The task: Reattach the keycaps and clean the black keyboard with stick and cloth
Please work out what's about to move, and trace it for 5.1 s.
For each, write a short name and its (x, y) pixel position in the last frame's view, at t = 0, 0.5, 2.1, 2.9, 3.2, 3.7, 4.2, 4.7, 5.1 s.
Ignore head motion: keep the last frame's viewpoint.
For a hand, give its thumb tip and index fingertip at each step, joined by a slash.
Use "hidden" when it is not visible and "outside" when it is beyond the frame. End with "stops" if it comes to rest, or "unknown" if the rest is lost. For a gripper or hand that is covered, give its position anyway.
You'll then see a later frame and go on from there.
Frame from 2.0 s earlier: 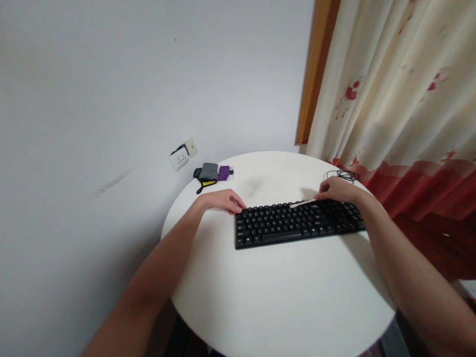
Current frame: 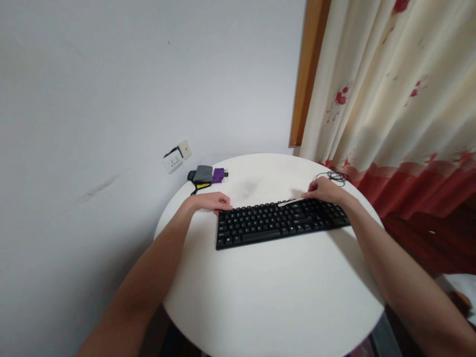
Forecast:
thin white cleaning stick: (291, 201) (296, 201) (343, 194) (343, 193) (324, 195) (314, 198) (344, 194) (333, 194) (346, 193)
right hand: (303, 196)/(310, 197) (308, 198)/(316, 198) (351, 192)/(365, 191) (349, 193)/(363, 193) (334, 193)/(346, 193) (325, 193)/(337, 193) (350, 192)/(365, 192) (341, 193)/(355, 193) (352, 192)/(367, 193)

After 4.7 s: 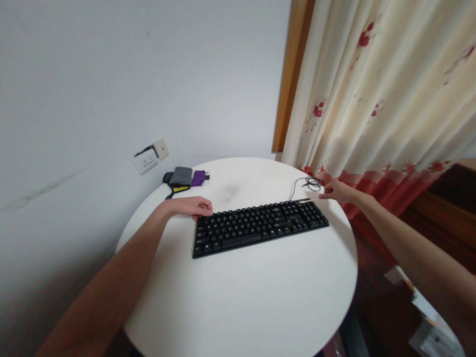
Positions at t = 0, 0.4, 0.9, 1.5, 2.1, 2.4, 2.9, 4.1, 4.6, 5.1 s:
thin white cleaning stick: (310, 199) (321, 198) (306, 200) (308, 199) (310, 199) (319, 199) (292, 184) (207, 233) (219, 230) (221, 229)
left hand: (213, 215)/(210, 218) (213, 216)/(210, 218) (213, 216)/(210, 218) (212, 216)/(209, 218) (213, 216)/(209, 218) (207, 217)/(209, 216) (202, 226)/(209, 222) (202, 234)/(208, 227) (200, 235)/(208, 226) (206, 229)/(209, 226)
right hand: (317, 198)/(329, 198) (326, 197)/(339, 198) (314, 197)/(326, 198) (315, 197)/(328, 197) (317, 198)/(329, 198) (323, 197)/(336, 197) (304, 185)/(309, 190) (224, 227)/(229, 231) (236, 223)/(242, 228) (237, 222)/(243, 226)

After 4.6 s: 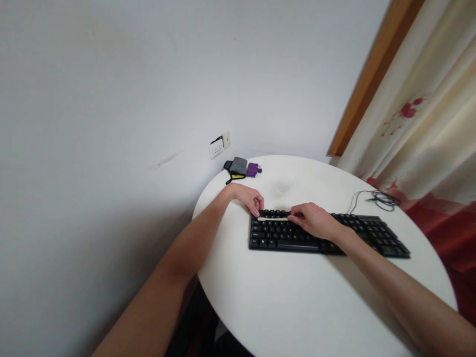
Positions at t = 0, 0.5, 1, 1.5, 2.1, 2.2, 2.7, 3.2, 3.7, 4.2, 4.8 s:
thin white cleaning stick: (273, 219) (274, 218) (274, 219) (282, 218) (286, 218) (289, 218) (288, 217) (298, 218) (286, 219) (306, 219) (293, 218)
left hand: (256, 218)/(261, 213) (261, 215)/(261, 213) (268, 217)/(261, 212) stops
right hand: (290, 218)/(295, 224) (291, 217)/(296, 223) (290, 218)/(294, 223) (299, 216)/(305, 221) (303, 216)/(309, 221) (306, 216)/(312, 221) (302, 215)/(312, 220) (312, 217)/(323, 221) (302, 217)/(312, 222) (321, 217)/(333, 221) (308, 216)/(318, 220)

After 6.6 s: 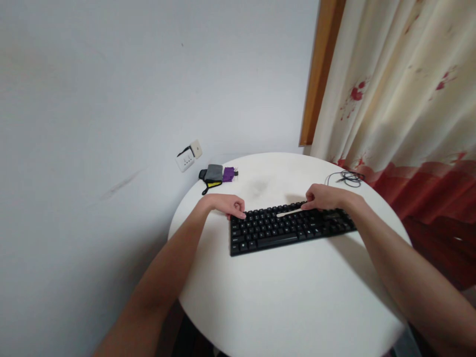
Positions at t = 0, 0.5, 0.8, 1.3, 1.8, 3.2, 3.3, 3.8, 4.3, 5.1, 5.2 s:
thin white cleaning stick: (289, 212) (291, 211) (279, 214) (298, 210) (290, 212) (281, 214) (281, 214) (283, 213) (283, 213) (297, 210) (293, 211)
right hand: (303, 208)/(313, 209) (304, 207)/(313, 208) (292, 209)/(301, 208) (311, 207)/(322, 208) (304, 208)/(314, 209) (294, 209)/(304, 209) (294, 209)/(304, 209) (296, 209)/(307, 209) (296, 209)/(306, 209) (310, 207)/(321, 207) (305, 207)/(317, 208)

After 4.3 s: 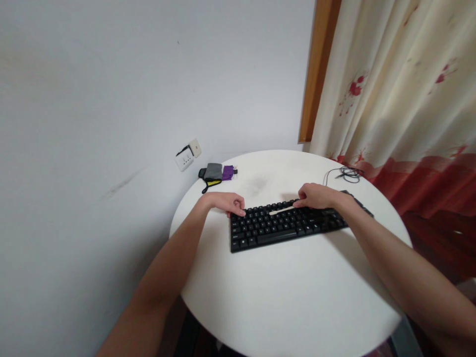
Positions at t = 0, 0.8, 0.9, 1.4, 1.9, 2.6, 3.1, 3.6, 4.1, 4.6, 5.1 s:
thin white cleaning stick: (282, 210) (296, 207) (292, 208) (278, 211) (300, 206) (290, 208) (321, 202) (326, 200) (331, 199) (340, 197) (352, 194)
right hand: (294, 206)/(305, 205) (308, 203)/(319, 203) (304, 204)/(316, 204) (291, 206)/(301, 205) (312, 202)/(324, 203) (303, 204)/(314, 205) (333, 198)/(347, 199) (338, 196)/(351, 195) (341, 195)/(356, 196) (351, 194)/(365, 193) (361, 192)/(377, 192)

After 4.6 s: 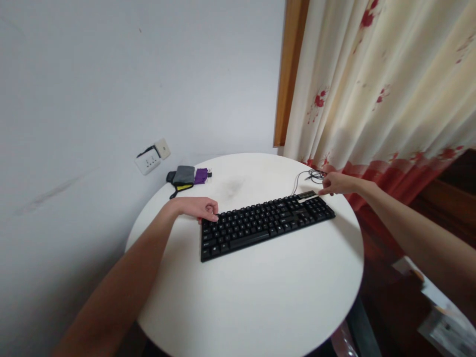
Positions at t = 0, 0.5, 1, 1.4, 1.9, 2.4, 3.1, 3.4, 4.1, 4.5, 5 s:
thin white cleaning stick: (309, 197) (318, 195) (316, 196) (321, 194) (325, 194) (313, 197) (320, 195) (312, 197) (311, 197) (325, 193) (310, 198)
right hand: (318, 194)/(329, 194) (325, 192)/(338, 192) (323, 194)/(336, 194) (327, 193)/(340, 193) (331, 192)/(344, 192) (319, 195)/(331, 195) (327, 193)/(339, 194) (320, 194)/(331, 195) (320, 194)/(331, 195) (332, 191)/(344, 192) (318, 195)/(329, 195)

